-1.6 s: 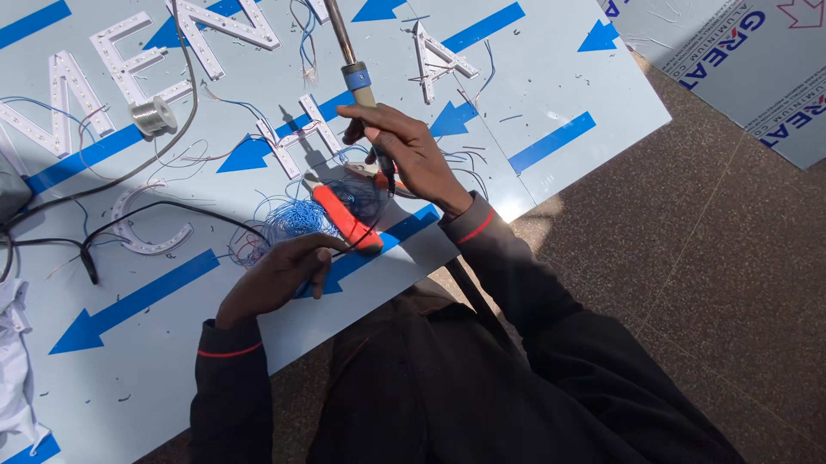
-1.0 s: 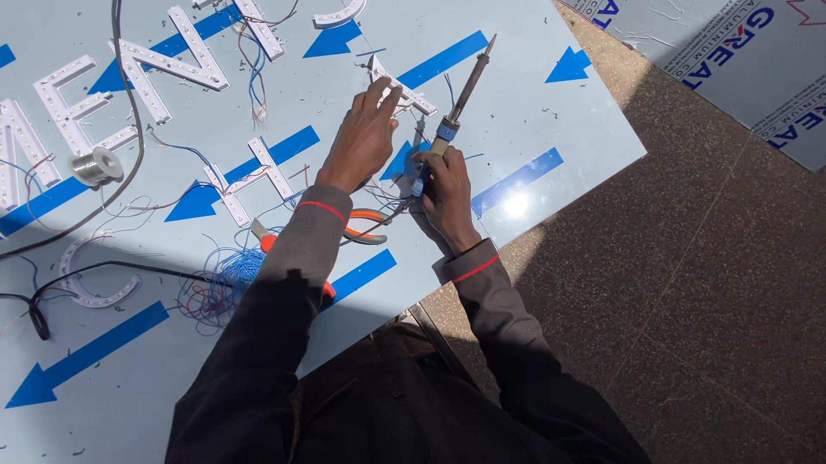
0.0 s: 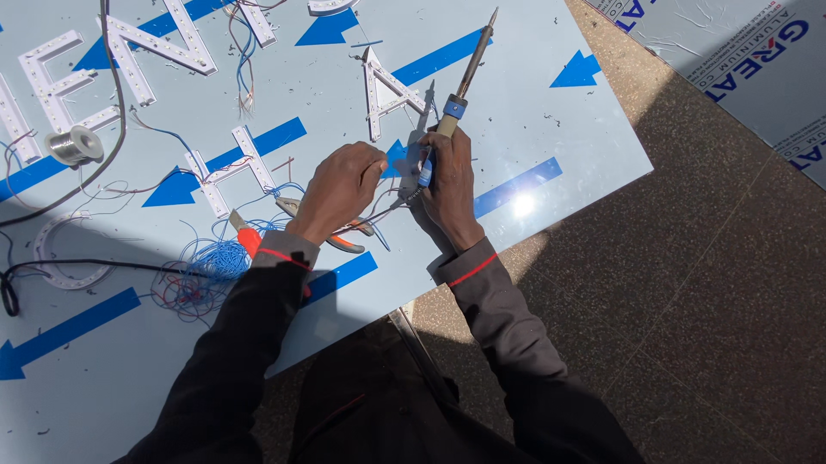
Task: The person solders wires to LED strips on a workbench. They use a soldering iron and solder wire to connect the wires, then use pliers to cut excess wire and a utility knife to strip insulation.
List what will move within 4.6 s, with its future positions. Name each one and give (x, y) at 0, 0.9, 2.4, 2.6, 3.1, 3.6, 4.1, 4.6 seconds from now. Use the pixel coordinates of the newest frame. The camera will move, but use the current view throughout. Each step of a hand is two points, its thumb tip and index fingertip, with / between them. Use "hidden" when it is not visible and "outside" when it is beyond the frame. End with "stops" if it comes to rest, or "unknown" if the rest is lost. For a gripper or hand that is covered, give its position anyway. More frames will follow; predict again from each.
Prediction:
blue-handled soldering iron: (454, 108) (447, 79) (456, 85) (455, 84) (461, 78) (457, 75) (451, 85) (420, 68)
left hand: (382, 165)/(389, 160) (374, 106)/(375, 109) (369, 69)/(370, 75) (376, 72)/(379, 73) (387, 111)/(406, 98) (396, 123)/(412, 91) (403, 120)/(414, 102) (224, 248)/(211, 253)
right hand: (412, 158)/(421, 143) (424, 138)/(414, 113) (421, 137)/(420, 118) (415, 132)/(420, 118) (420, 123)/(427, 115) (419, 126)/(422, 110) (416, 133)/(416, 125) (383, 121)/(395, 113)

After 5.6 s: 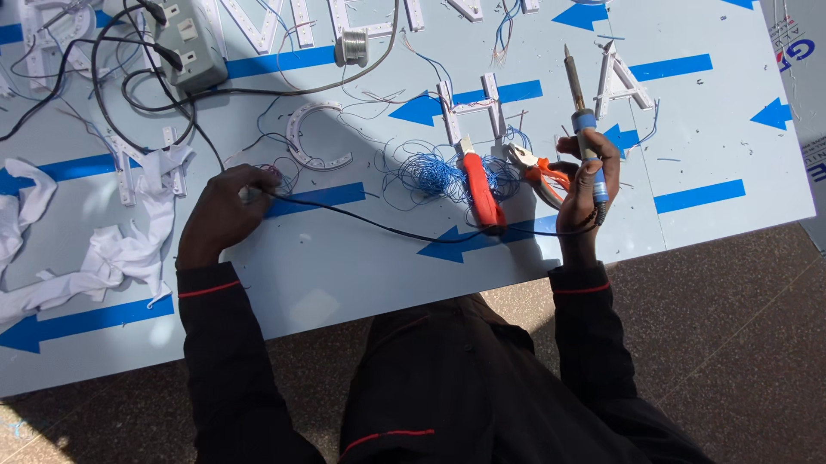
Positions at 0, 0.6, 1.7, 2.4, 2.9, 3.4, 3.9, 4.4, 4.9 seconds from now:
blue-handled soldering iron: (583, 122) (547, 125) (645, 152) (780, 164) (719, 155) (682, 149) (693, 113) (629, 60) (573, 49)
strand of silver solder wire: (367, 92) (367, 92) (367, 92) (367, 92) (367, 92) (367, 92) (367, 92) (360, 95) (439, 58)
short piece of thin red wire: hidden hidden hidden hidden hidden hidden (586, 121) (538, 98) (477, 70)
left hand: (268, 193)/(278, 184) (270, 159)/(260, 151) (488, 160)/(487, 158) (545, 222)/(538, 232) (598, 179)/(604, 162) (611, 166)/(619, 154) (579, 112)/(584, 112) (373, 93)/(380, 71) (465, 46)/(472, 56)
right hand: (599, 164)/(589, 132) (548, 164)/(550, 139) (620, 194)/(620, 172) (770, 201)/(750, 176) (675, 180)/(686, 171) (636, 179)/(647, 168) (642, 150)/(660, 136) (591, 107)/(605, 93) (534, 102)/(549, 88)

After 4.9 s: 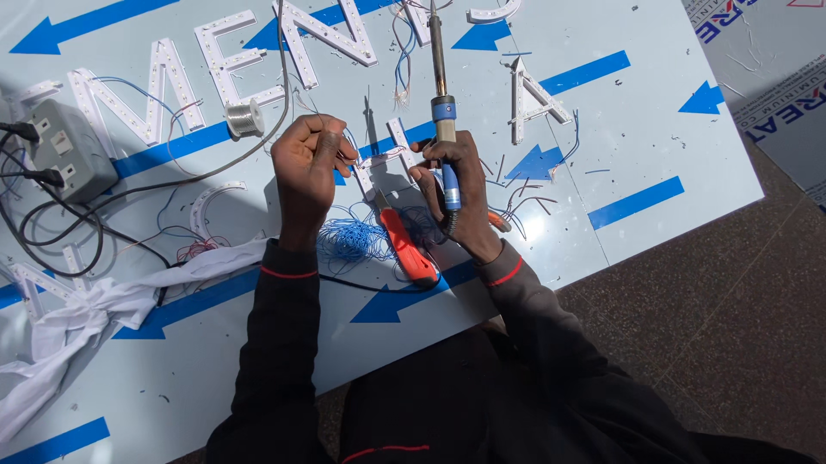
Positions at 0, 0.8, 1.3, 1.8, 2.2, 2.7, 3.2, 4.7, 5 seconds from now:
blue-handled soldering iron: (443, 110) (513, 75) (521, 71) (665, 51) (591, 77) (589, 81) (565, 83) (552, 73) (551, 72)
strand of silver solder wire: (323, 126) (401, 150) (476, 109) (493, 107) (504, 125) (517, 104) (507, 125) (497, 125) (498, 120)
short piece of thin red wire: (351, 144) (442, 118) (493, 104) (529, 103) (553, 102) (545, 107) (530, 115) (521, 115) (523, 113)
left hand: (329, 126)/(343, 131) (417, 140)/(409, 137) (487, 115)/(484, 101) (509, 129)/(494, 114) (513, 132)/(510, 125) (529, 104)/(530, 111) (517, 128)/(510, 132) (512, 127)/(505, 126) (510, 125)/(509, 119)
right hand: (418, 167)/(427, 153) (486, 121)/(494, 108) (494, 117)/(502, 100) (609, 82)/(623, 77) (553, 116)/(560, 104) (553, 120)/(562, 106) (524, 130)/(544, 112) (528, 120)/(539, 103) (527, 118)/(538, 104)

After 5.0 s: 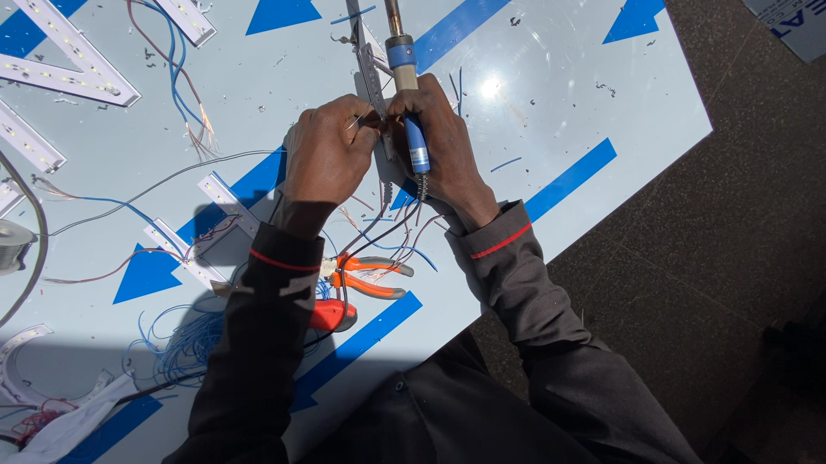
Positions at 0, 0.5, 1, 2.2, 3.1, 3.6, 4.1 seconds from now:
blue-handled soldering iron: (400, 53) (403, 73) (461, 83) (472, 97) (480, 45) (499, 124) (478, 189)
strand of silver solder wire: (357, 122) (360, 117) (372, 124) (360, 143) (359, 125) (371, 105) (383, 98)
short piece of thin red wire: (382, 119) (379, 124) (401, 107) (411, 108) stops
left hand: (374, 128)/(372, 116) (375, 131)/(375, 125) (381, 132)/(379, 119) (376, 157)/(389, 124) (365, 131)/(362, 126) (383, 102)/(363, 108) (388, 94)/(377, 95)
right hand: (389, 128)/(395, 111) (396, 148)/(395, 125) (422, 144)/(427, 134) (427, 158)/(441, 151) (457, 132)/(459, 106) (474, 170)/(484, 150) (477, 219)/(495, 207)

